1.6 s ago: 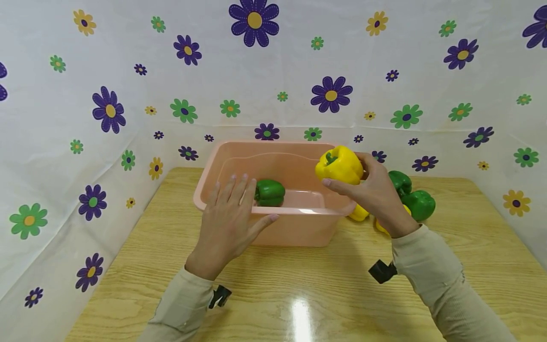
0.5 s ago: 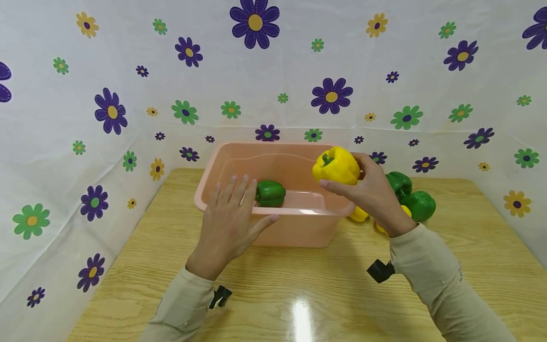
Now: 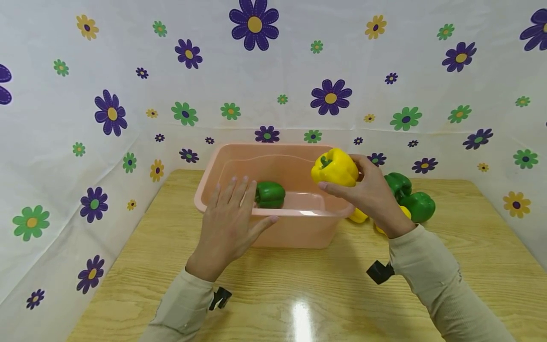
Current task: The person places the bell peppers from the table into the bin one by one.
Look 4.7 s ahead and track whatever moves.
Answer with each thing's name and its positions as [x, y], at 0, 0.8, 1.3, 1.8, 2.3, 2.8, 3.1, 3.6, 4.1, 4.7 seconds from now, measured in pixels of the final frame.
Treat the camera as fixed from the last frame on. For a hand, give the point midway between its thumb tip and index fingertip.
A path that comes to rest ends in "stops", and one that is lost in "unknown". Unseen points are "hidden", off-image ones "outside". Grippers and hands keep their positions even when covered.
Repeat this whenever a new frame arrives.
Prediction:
yellow bell pepper: [335, 169] [262, 207] [262, 207] hidden hidden hidden hidden hidden hidden hidden
right hand: [321, 170] [324, 167] [331, 165] [345, 164] [356, 167] [365, 171] [368, 173] [371, 176] [375, 179] [379, 184]

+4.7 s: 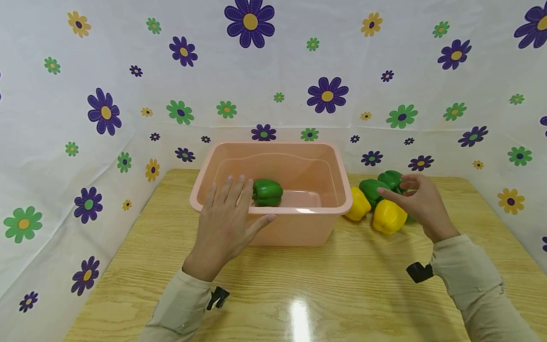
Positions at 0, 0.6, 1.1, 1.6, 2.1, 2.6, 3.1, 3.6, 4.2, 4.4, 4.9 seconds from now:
right hand: [376, 182] [376, 186] [376, 190] [376, 193] [375, 196] [375, 198] [374, 200] [373, 201] [371, 204] stops

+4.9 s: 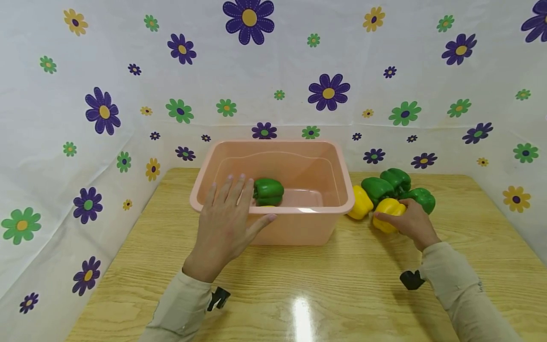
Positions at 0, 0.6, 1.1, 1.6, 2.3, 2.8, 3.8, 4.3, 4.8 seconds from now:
yellow bell pepper: [389, 216] [387, 215] [387, 215] [386, 215] [387, 215] [389, 213] [397, 204] [398, 196] [396, 189]
right hand: [373, 206] [371, 207] [370, 208] [369, 209] [370, 208] [371, 207] [379, 196] [377, 190] [374, 184]

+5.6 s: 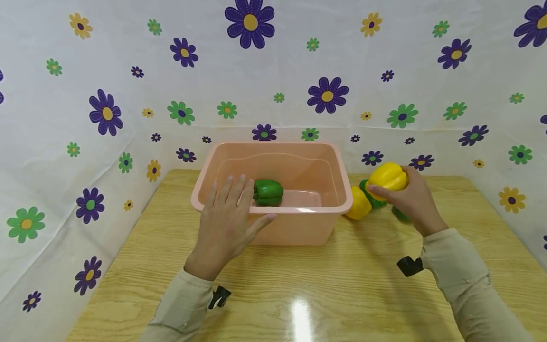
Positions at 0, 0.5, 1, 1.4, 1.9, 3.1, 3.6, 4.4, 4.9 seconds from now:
yellow bell pepper: [387, 181] [384, 176] [380, 172] [376, 167] [371, 163] [358, 162] [355, 162] [352, 160] [348, 161]
right hand: [366, 177] [363, 172] [360, 168] [357, 164] [350, 160] [338, 159] [337, 159] [333, 158] [330, 158]

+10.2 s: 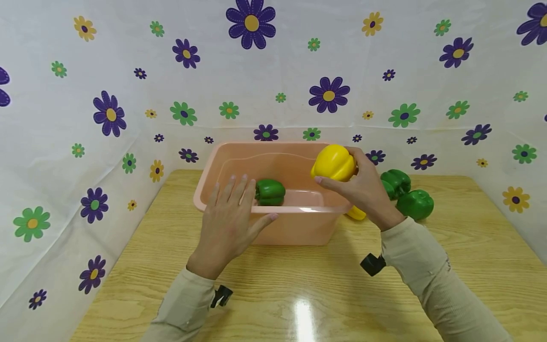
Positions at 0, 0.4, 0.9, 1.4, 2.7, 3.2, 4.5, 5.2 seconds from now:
yellow bell pepper: [333, 165] [334, 165] [332, 166] [332, 166] [308, 202] stops
right hand: [316, 164] [316, 164] [316, 165] [316, 164] [330, 158] [348, 154] [359, 163] [382, 167]

